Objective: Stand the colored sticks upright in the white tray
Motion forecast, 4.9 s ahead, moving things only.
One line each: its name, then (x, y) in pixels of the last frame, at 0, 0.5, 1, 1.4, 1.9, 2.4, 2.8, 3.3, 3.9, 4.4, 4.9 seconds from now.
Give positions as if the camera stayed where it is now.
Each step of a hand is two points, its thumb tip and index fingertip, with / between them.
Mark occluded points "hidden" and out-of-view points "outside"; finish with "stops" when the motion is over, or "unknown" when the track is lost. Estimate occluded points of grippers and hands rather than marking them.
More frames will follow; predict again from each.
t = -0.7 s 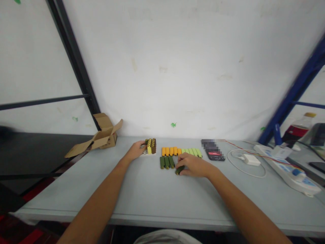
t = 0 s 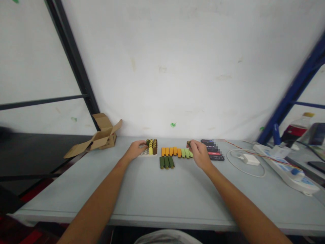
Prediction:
dark green lighter: (189, 144) (191, 149) (189, 152) (189, 150) (190, 149) (187, 150) (179, 153) (146, 134) (148, 142) stops
left hand: (148, 146)/(150, 145) (148, 146)/(150, 146) (148, 146)/(150, 145) (147, 146)/(150, 145) (147, 146)/(150, 146) (142, 141)/(144, 137) (167, 152)/(170, 146) (145, 133)/(146, 129) (149, 143)/(147, 142) (149, 144)/(148, 143) (146, 145)/(145, 139)
right hand: (190, 142)/(186, 148) (189, 143)/(191, 154) (187, 145)/(190, 155) (188, 142)/(192, 156) (191, 145)/(190, 154) (187, 145)/(187, 154) (180, 156)/(180, 149) (180, 152)/(181, 143) (179, 155)/(179, 157) (179, 160)/(174, 158) (178, 165)/(170, 167)

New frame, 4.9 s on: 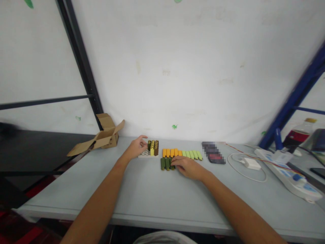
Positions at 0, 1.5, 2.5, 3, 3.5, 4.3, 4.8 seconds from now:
dark green lighter: (173, 164) (186, 152) (187, 156) (186, 157) (181, 158) (172, 159) (142, 140)
left hand: (147, 146)/(147, 139) (146, 146)/(147, 147) (146, 146)/(147, 147) (145, 147)/(147, 147) (143, 143)/(145, 142) (171, 156)/(171, 154) (146, 141)/(144, 140)
right hand: (179, 167)/(171, 168) (181, 152)/(180, 153) (187, 149)/(186, 147) (188, 153)/(186, 148) unknown

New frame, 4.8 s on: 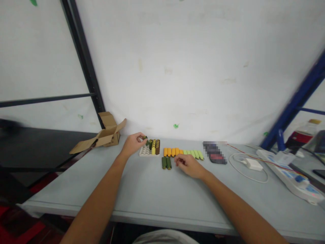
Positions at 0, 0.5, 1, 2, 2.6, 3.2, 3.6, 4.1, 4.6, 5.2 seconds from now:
dark green lighter: (144, 139) (149, 145) (150, 147) stops
dark green lighter: (169, 163) (169, 163) (169, 164) (176, 163) (184, 152) (186, 157) (186, 157) (187, 157) (181, 156) (145, 135)
left hand: (147, 139)/(145, 139) (151, 146)/(149, 145) (149, 147)/(148, 146) (139, 143)/(140, 140) (139, 143)/(141, 141) (140, 143)/(141, 141) (140, 144)/(142, 142) (140, 142)/(141, 139) (161, 146)/(162, 145) (146, 136)/(145, 136)
right hand: (179, 163)/(175, 164) (176, 168)/(174, 170) (176, 166)/(166, 165) (178, 167)/(176, 166) (185, 147)/(184, 157) (186, 150)/(185, 151) (186, 152)/(185, 152) (187, 150)/(186, 151) (178, 162)/(182, 152) (177, 164)/(176, 151)

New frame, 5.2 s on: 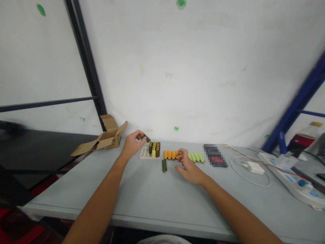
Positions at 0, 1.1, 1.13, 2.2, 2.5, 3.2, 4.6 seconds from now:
dark green lighter: (146, 138) (150, 149) stops
dark green lighter: (164, 165) (165, 165) (165, 165) (188, 153) (187, 157) (186, 159) (183, 160)
left hand: (147, 139)/(146, 138) (153, 153)/(149, 152) (152, 153)/(149, 152) (143, 147)/(143, 145) (144, 147)/(143, 145) (144, 147)/(144, 146) (142, 143)/(142, 141)
right hand: (177, 167)/(176, 153) (175, 171)/(163, 168) (174, 171)/(162, 168) (189, 149)/(186, 156) (186, 149)/(187, 159) (185, 153)/(185, 153) (184, 151)/(183, 153)

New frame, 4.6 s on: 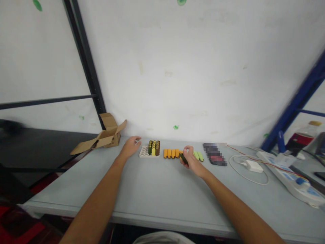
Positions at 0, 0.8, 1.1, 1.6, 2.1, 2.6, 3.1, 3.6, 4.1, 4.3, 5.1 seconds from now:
dark green lighter: (183, 159) (170, 155) (148, 142) (149, 150) (157, 155) stops
light green lighter: (201, 157) (201, 157) (201, 157) (201, 157) (201, 156) (203, 158) (196, 144) (192, 144) (194, 151) (193, 152) (190, 153)
white slotted tray: (149, 154) (149, 154) (149, 154) (149, 154) (149, 154) (150, 154) (153, 155) (154, 157) stops
left hand: (142, 142)/(142, 140) (169, 155)/(168, 153) (150, 145)/(147, 145) (152, 154)/(147, 152) (144, 146)/(144, 145) (147, 150)/(147, 148) (149, 151)/(150, 148) stops
right hand: (184, 150)/(183, 152) (174, 162)/(177, 148) (192, 147)/(192, 144) (197, 145)/(195, 146) (206, 161)/(198, 155) (204, 163)/(200, 157) (196, 143)/(193, 148) (192, 144)/(189, 146) (191, 144)/(195, 155) (191, 145)/(195, 156) (189, 147)/(191, 159)

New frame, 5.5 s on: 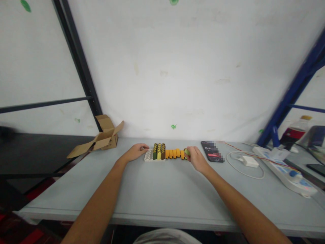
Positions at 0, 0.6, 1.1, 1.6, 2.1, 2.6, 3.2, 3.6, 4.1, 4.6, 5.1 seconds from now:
light green lighter: (187, 152) (187, 153) (187, 152) (186, 154) (186, 156) (187, 153) (184, 151) (172, 156) (144, 139) (151, 146) (152, 146)
left hand: (150, 150)/(150, 150) (150, 150)/(150, 150) (150, 150)/(150, 150) (150, 150)/(150, 150) (149, 150)/(150, 150) (149, 150)/(150, 150) (146, 139)/(147, 139) (172, 161)/(172, 157) (145, 140)/(144, 141) (153, 148)/(151, 149) (154, 147)/(151, 149)
right hand: (186, 152)/(188, 157) (186, 150)/(188, 158) (186, 150)/(188, 158) (184, 148)/(188, 159) (184, 147)/(190, 158) (188, 149)/(189, 159) (181, 152)/(184, 146) (173, 160)/(175, 156) (191, 150)/(192, 141) (199, 144)/(197, 142) (203, 148)/(195, 145)

